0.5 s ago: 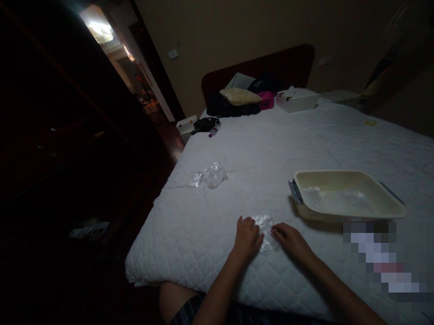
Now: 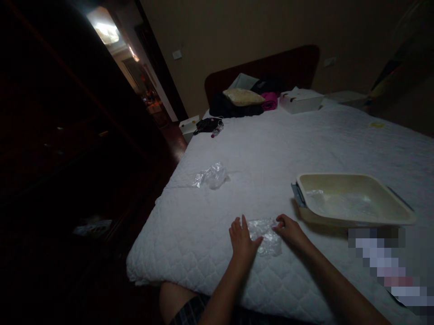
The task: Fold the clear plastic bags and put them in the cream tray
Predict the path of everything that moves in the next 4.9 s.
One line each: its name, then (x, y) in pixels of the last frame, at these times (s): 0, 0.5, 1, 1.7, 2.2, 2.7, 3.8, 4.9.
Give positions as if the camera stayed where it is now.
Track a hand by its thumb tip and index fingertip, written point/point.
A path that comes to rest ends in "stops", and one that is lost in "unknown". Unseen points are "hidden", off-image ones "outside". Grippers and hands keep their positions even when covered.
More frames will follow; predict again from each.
clear plastic bag: (265, 237) (260, 237) (262, 238) (265, 243) (271, 248) (267, 250) (264, 246) (262, 241)
left hand: (260, 236)/(246, 216) (240, 228)/(235, 225) (244, 232)/(242, 230) (246, 247)/(250, 246) (251, 254)/(253, 255) (262, 272)/(263, 251) (251, 271)/(257, 259) (257, 247)/(260, 245)
right hand: (274, 226)/(277, 221) (274, 226)/(276, 222) (277, 229)/(276, 224) (285, 236)/(280, 232) (291, 243)/(289, 227) (267, 265)/(264, 242) (277, 257)/(267, 252) (271, 240)/(271, 237)

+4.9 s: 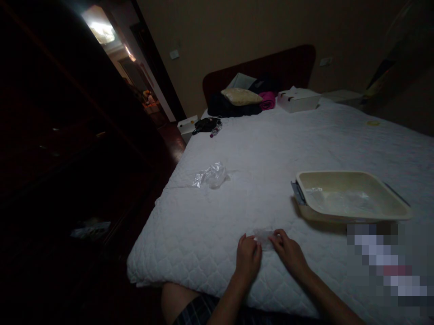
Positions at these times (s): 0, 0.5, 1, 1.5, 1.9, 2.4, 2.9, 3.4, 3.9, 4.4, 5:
clear plastic bag: (264, 239) (261, 235) (264, 236) (286, 246) (305, 241) (351, 202) (337, 203) (356, 202) stops
clear plastic bag: (216, 176) (216, 176) (216, 176) (216, 176) (216, 176) (216, 176) (216, 176) (216, 176) (216, 176) (217, 183) (240, 234)
left hand: (258, 245)/(261, 244) (257, 244)/(260, 247) (258, 253)/(262, 239) (278, 238)/(276, 237) (281, 237)/(280, 235) (261, 235)/(263, 241) (262, 235)/(264, 243) (247, 238)/(251, 243) (218, 191)/(218, 184) (214, 192)/(218, 190) (231, 229)/(232, 228)
right hand: (272, 238)/(272, 235) (272, 248)/(267, 243) (274, 247)/(266, 240) (286, 235)/(284, 228) (309, 225)/(306, 225) (360, 191)/(359, 187) (346, 200)/(346, 199) (259, 224)/(255, 218) (255, 234)/(253, 225) (256, 231)/(254, 225) (248, 228)/(245, 226)

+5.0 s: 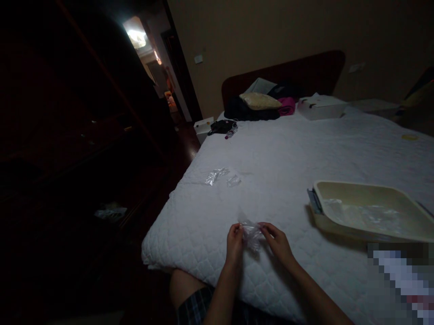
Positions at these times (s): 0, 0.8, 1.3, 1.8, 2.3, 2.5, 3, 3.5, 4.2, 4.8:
clear plastic bag: (252, 233) (275, 229) (276, 239) (273, 245) (270, 239) (269, 246) (281, 248) (273, 255) (278, 255) (285, 255)
left hand: (243, 226)/(243, 226) (224, 212)/(219, 203) (266, 229)/(259, 226) (259, 238)/(254, 237) (247, 231)/(245, 234) (250, 231)/(244, 233) (262, 239)/(259, 235) (251, 228)/(248, 231) (253, 230)/(252, 234) (259, 224)/(257, 226)
right hand: (260, 228)/(257, 226) (287, 217)/(286, 229) (285, 226)/(291, 232) (292, 228)/(286, 214) (291, 223)/(292, 218) (285, 228)/(284, 215) (279, 226)/(283, 229) (322, 243)/(322, 238) (359, 258)/(363, 251) (288, 223)/(285, 225)

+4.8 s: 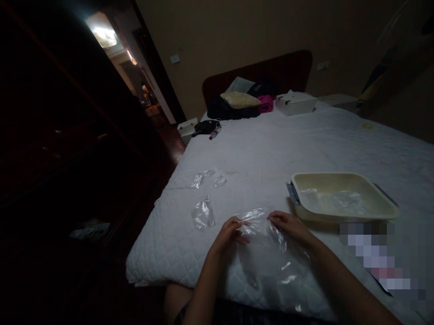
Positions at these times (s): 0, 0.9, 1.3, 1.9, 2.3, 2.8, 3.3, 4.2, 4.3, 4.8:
clear plastic bag: (268, 251) (256, 228) (260, 228) (259, 227) (257, 225) (258, 225) (259, 225) (257, 220) (256, 220) (260, 223)
left hand: (242, 224)/(241, 225) (240, 245)/(244, 239) (244, 247)/(248, 240) (245, 249)/(247, 242) (244, 247)/(246, 235) (248, 255)/(252, 245) (250, 255)/(254, 247) (252, 256)/(255, 249) (253, 257)/(258, 251) (260, 256)/(263, 247)
right hand: (269, 219)/(267, 221) (267, 240)/(261, 235) (259, 256)/(249, 249) (257, 258)/(247, 246) (255, 237)/(255, 231) (263, 236)/(262, 231) (270, 256)/(262, 252) (260, 238)/(259, 232) (266, 236)/(264, 231) (284, 251)/(274, 244)

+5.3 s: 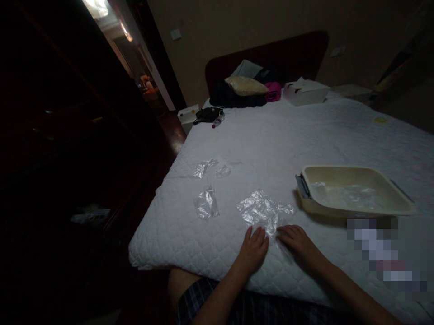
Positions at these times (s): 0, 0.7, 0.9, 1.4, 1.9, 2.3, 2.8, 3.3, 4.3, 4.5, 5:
clear plastic bag: (264, 213) (264, 211) (264, 210) (264, 213) (263, 214) (262, 215) (261, 214) (258, 213) (260, 221) (260, 223) (260, 225)
left hand: (266, 247)/(269, 239) (269, 248)/(272, 238) (275, 246)/(273, 231) (271, 249)/(272, 236) (268, 250)/(270, 241) (267, 250)/(271, 241) (274, 251)/(274, 236) (273, 252)/(273, 236) (241, 218)/(242, 216) (241, 218)/(241, 217) (239, 220)/(242, 218)
right hand: (284, 241)/(276, 236) (290, 223)/(286, 215) (297, 228)/(291, 223) (294, 233)/(284, 226) (281, 227)/(276, 224) (286, 214)/(284, 210) (289, 214)/(291, 218) (272, 212)/(272, 215) (273, 204)/(272, 205) stops

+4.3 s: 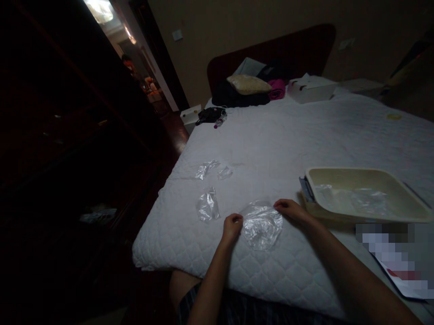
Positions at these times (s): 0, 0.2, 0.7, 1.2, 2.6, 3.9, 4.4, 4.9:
clear plastic bag: (262, 225) (261, 227) (261, 229) (263, 233) (265, 232) (266, 240) (269, 242) (264, 244)
left hand: (242, 221)/(243, 219) (242, 221)/(243, 220) (239, 224)/(243, 222) (249, 237)/(252, 236) (246, 234)/(248, 227) (244, 239)/(247, 241) (244, 241)/(246, 243) (249, 272)/(254, 257)
right hand: (275, 208)/(274, 208) (276, 209)/(275, 209) (276, 206)/(275, 206) (273, 216)/(271, 218) (273, 261)/(265, 253) (286, 239)/(285, 238) (260, 266)/(255, 242) (262, 270)/(256, 244)

